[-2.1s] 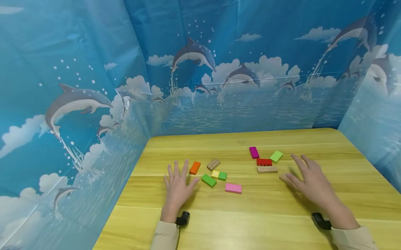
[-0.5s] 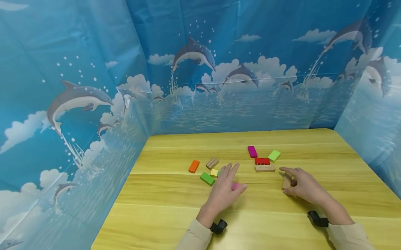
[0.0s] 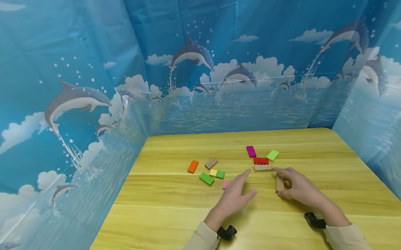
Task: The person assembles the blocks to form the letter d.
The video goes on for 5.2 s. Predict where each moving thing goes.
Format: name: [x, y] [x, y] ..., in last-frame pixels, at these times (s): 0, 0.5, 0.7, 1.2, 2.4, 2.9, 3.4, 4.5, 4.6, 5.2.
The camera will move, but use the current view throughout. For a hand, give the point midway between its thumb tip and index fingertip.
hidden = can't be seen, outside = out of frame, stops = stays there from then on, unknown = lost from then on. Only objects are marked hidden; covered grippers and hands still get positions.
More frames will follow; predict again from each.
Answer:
long plain wooden block: [279, 183] [268, 190] [266, 192] [259, 199] stops
left hand: [259, 179] [264, 186] [266, 190] [264, 197] stops
right hand: [279, 180] [269, 188] [266, 190] [260, 195] [263, 196] [269, 186] [274, 167] [268, 166] stops

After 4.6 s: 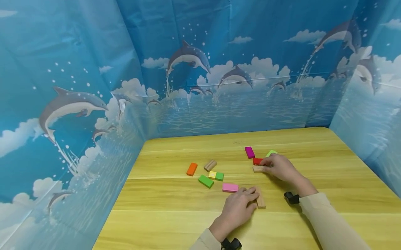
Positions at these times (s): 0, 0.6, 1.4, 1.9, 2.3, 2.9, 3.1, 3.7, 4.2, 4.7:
long plain wooden block: [261, 169] [261, 169] [260, 171] [262, 170] [261, 170] [253, 172] [253, 173] [255, 176] stops
right hand: [267, 167] [267, 168] [266, 169] [266, 166] [264, 166] [258, 167] [258, 169] [261, 174] stops

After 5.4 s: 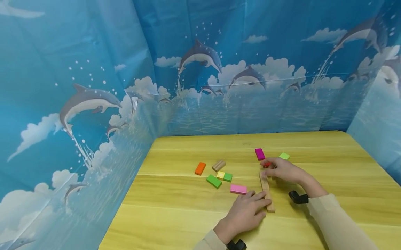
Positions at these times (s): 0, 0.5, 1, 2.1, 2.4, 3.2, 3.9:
right hand: [267, 167] [272, 157] [275, 159] [272, 164] [273, 165] [272, 158] [268, 159]

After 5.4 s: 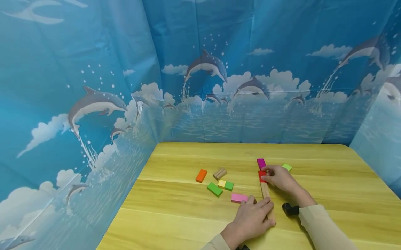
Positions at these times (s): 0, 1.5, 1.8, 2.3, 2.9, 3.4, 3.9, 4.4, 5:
lime green block: [286, 167] [286, 167] [285, 168] [284, 168] [282, 166] [280, 165] [273, 161] [262, 162] [261, 165]
right hand: [267, 174] [287, 162] [290, 165] [290, 167] [287, 167] [285, 162] [278, 158] [268, 160] [266, 162]

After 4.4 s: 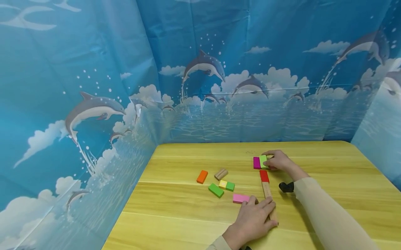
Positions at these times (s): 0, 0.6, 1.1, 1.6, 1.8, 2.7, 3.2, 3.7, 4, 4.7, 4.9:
left hand: [284, 213] [283, 215] [283, 213] [283, 213] [284, 213] [258, 168] [257, 160] [260, 159] stops
right hand: [269, 159] [267, 161] [267, 162] [267, 163] [267, 163] [274, 179] [276, 192] [274, 193] stops

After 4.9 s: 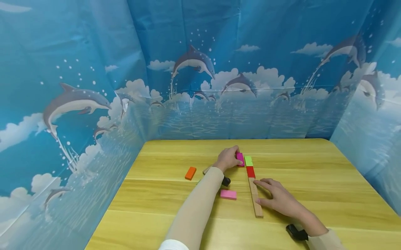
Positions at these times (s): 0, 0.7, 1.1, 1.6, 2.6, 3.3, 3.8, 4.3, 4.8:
magenta block: [240, 159] [237, 160] [235, 163] [235, 169] [240, 174] stops
left hand: [247, 158] [243, 157] [241, 161] [240, 167] [247, 175] [248, 176] [249, 176] [248, 175] [240, 168]

